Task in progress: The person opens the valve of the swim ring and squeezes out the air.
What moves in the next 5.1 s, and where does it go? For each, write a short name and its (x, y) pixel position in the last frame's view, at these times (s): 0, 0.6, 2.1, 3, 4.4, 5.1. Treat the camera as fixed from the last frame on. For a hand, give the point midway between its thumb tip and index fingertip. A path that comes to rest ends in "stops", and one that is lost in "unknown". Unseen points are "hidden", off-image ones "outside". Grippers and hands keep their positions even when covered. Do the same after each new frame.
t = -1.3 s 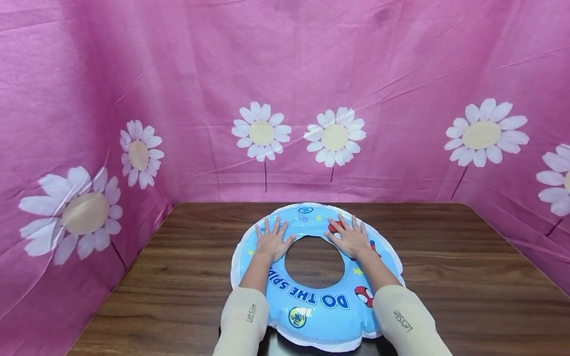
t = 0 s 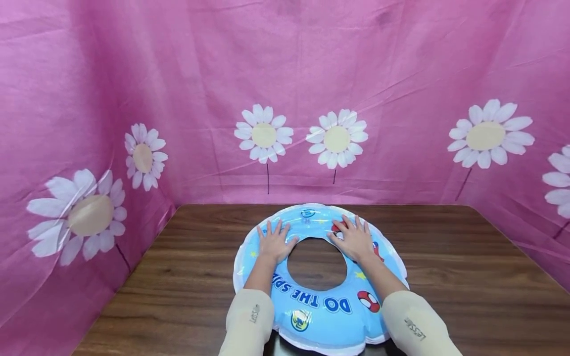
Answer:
left hand: (299, 232) (310, 240) (323, 338) (281, 251) (297, 225) unknown
right hand: (337, 230) (339, 254) (353, 248) (353, 248) unknown

